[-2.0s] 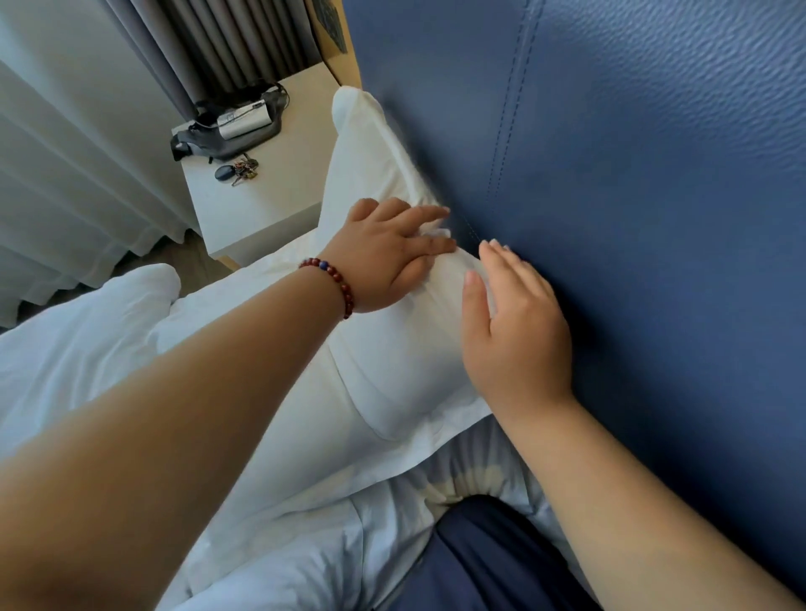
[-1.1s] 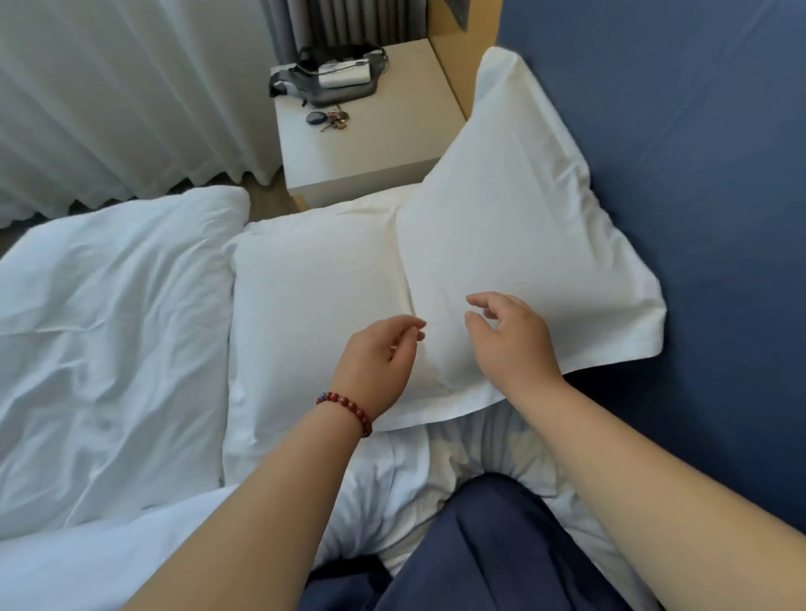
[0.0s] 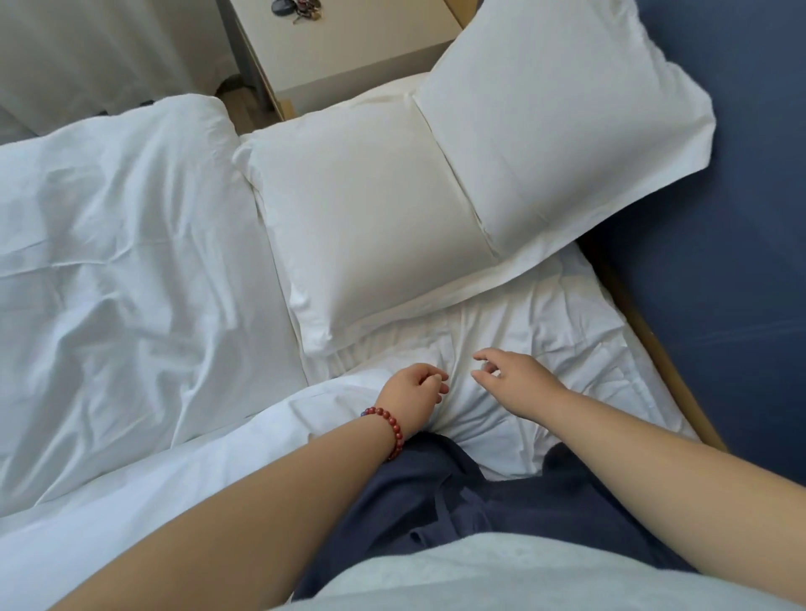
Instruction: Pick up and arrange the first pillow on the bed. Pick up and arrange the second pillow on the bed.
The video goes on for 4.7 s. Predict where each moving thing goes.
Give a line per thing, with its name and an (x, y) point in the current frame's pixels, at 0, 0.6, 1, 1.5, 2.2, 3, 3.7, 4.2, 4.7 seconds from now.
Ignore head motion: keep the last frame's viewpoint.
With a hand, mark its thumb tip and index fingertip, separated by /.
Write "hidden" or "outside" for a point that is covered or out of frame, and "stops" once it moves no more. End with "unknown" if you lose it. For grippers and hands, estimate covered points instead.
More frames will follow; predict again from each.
wrinkled white pillow: (151, 498) (151, 498) (151, 498) (151, 498) (151, 498) (151, 498) (290, 487) (297, 477) (316, 472)
left hand: (432, 377)/(450, 379) (560, 471)/(567, 473) (685, 569)/(694, 565) outside outside outside (222, 562)/(206, 500) (283, 532)/(256, 457) outside
right hand: (473, 367)/(472, 354) (595, 489)/(589, 474) (690, 572)/(668, 548) outside/(673, 592) outside outside outside outside outside

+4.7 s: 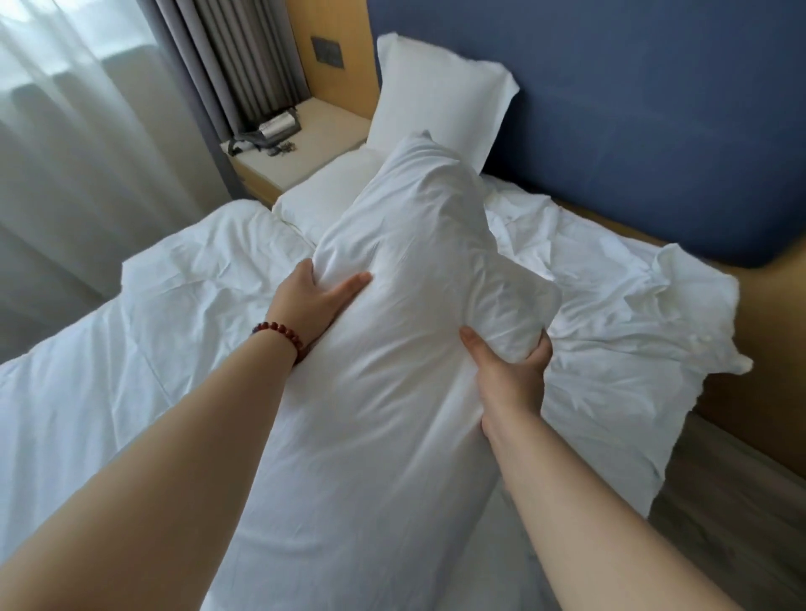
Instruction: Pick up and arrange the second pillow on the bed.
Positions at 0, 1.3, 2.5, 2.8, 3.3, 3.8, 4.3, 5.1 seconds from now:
wrinkled white pillow: (390, 384) (676, 166) (634, 204) (665, 175) (655, 169) (632, 200) (600, 221) (610, 230)
left hand: (369, 273)/(332, 285) (690, 24)/(617, 34) (659, 94)/(629, 68) (689, 56)/(664, 30) (714, 29)/(681, 23) (672, 57)/(672, 44) (610, 185)/(595, 158) (540, 270)/(509, 328)
right hand: (462, 326)/(535, 324) outside (708, 84)/(734, 94) (795, 32)/outside outside (679, 125)/(687, 86) (628, 196)/(632, 164) (595, 246)/(584, 213)

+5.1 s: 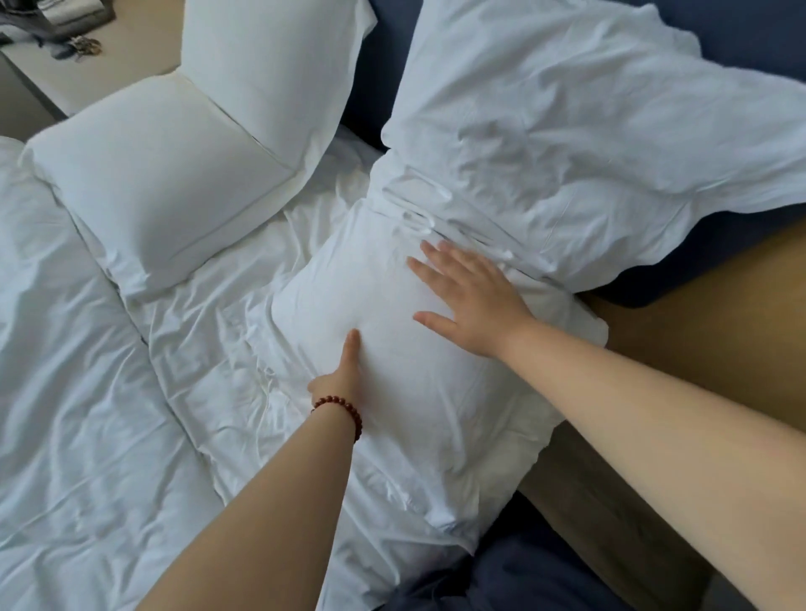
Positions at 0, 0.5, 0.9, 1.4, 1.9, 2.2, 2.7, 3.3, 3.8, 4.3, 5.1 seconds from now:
wrinkled white pillow: (479, 252) (456, 220) (433, 215) (419, 215) (430, 232) (438, 238) (446, 252) (428, 232) (413, 230) (416, 246) (446, 280)
left hand: (351, 328)/(326, 384) (336, 290)/(320, 325) (299, 274)/(264, 304) (311, 274)/(266, 309) (332, 308)/(277, 336) (370, 357)/(318, 380) (379, 376)/(337, 401) (304, 282)/(266, 326) (305, 296)/(274, 323) (286, 402)/(281, 402) (328, 470)/(325, 479)
right hand: (417, 311)/(414, 255) (406, 275)/(403, 219) (380, 253)/(380, 216) (365, 225)/(369, 196) (408, 273)/(415, 244) (436, 294)/(467, 278) (438, 290)/(480, 281) (350, 210)/(394, 198) (327, 197)/(375, 190) (390, 361)/(398, 317) (447, 409)/(448, 413)

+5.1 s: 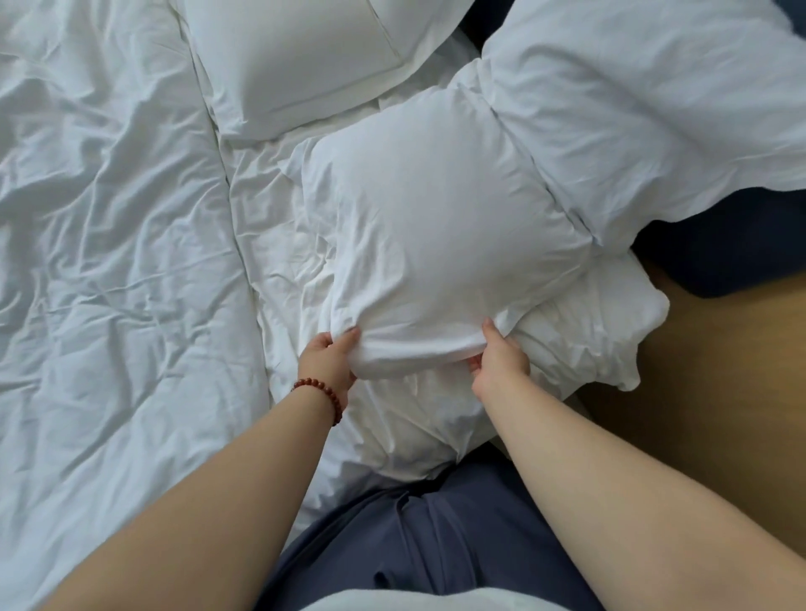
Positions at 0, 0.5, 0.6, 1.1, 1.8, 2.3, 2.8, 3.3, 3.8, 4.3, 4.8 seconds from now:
wrinkled white pillow: (529, 176) (543, 178) (543, 177) (568, 177) (569, 177) (578, 175) (582, 185) (645, 139) (645, 139) (617, 117) (607, 142)
left hand: (358, 330)/(353, 338) (383, 356)/(370, 368) (386, 357)/(360, 364) (484, 336)/(472, 347) (497, 318)/(488, 321) (559, 289)/(550, 294) (568, 287)/(558, 290) (639, 201)/(643, 203) outside outside/(701, 8) outside/(683, 5)
right hand: (480, 319)/(480, 324) (515, 315)/(516, 312) (535, 291)/(528, 291) (583, 287)/(586, 288) (622, 250)/(623, 250) (657, 222)/(665, 218) (706, 213)/(707, 220) (754, 164)/(736, 171) (769, 62)/(798, 28) (742, 63)/(757, 61) outside

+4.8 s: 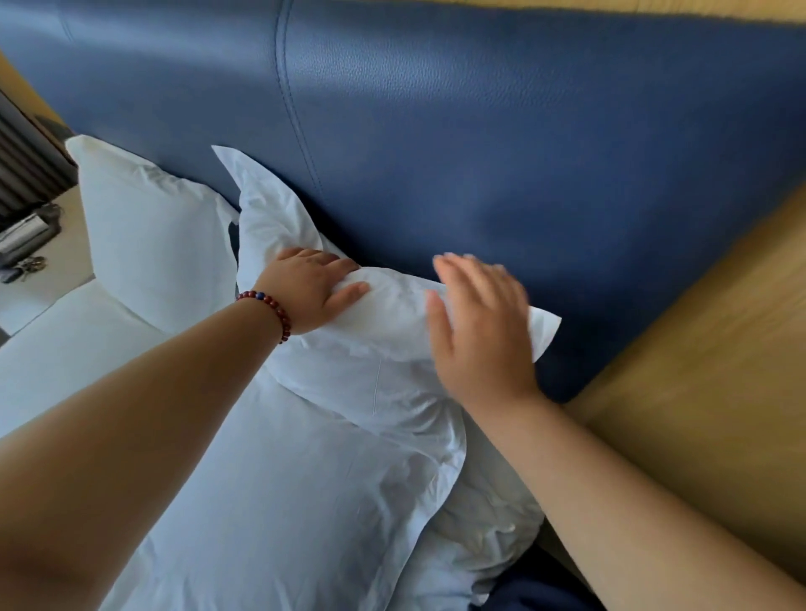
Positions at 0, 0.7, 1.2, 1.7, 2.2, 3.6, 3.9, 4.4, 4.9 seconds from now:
wrinkled white pillow: (346, 422) (313, 382) (294, 369) (301, 375) (316, 380) (293, 375) (285, 377) (260, 397) (222, 430)
left hand: (364, 281)/(355, 267) (292, 233)/(302, 224) (271, 207)/(280, 211) (272, 197)/(286, 184) (212, 273)/(208, 259) (214, 384)/(213, 392) (210, 392)/(210, 400) (130, 480)/(122, 492) (126, 511)/(127, 515)
right hand: (435, 286)/(444, 259) (300, 270)/(324, 233) (285, 287)/(318, 246) (301, 287)/(324, 251) (225, 250)/(235, 220) (250, 306)/(264, 303) (258, 314)/(262, 309) (184, 403)/(191, 396) (168, 443)/(182, 434)

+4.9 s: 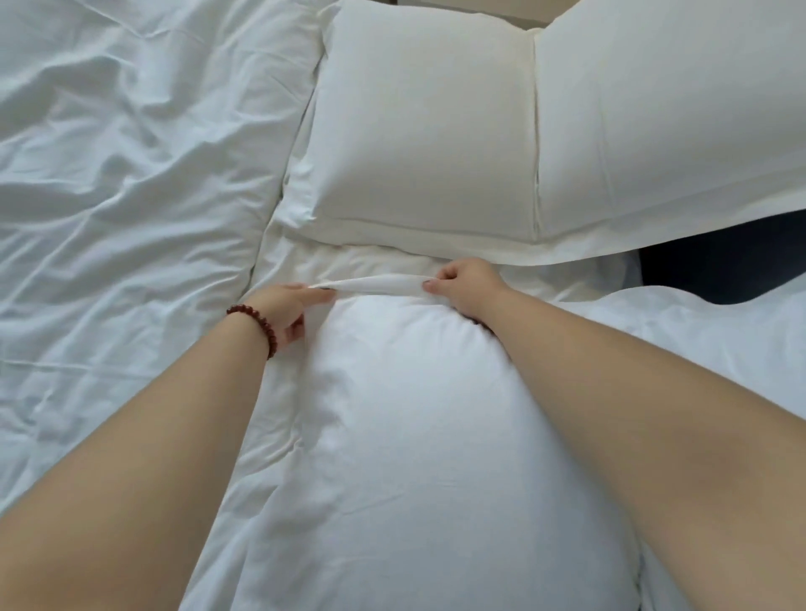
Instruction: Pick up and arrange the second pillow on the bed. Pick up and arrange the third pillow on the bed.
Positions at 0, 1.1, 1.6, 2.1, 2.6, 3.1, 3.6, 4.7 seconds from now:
wrinkled white pillow: (554, 454) outside hidden hidden hidden hidden hidden hidden
left hand: (340, 300)/(335, 301) (281, 489)/(283, 490) (229, 603)/outside outside outside outside outside unknown
right hand: (419, 286)/(436, 296) (357, 520)/(386, 450) outside outside outside outside outside unknown

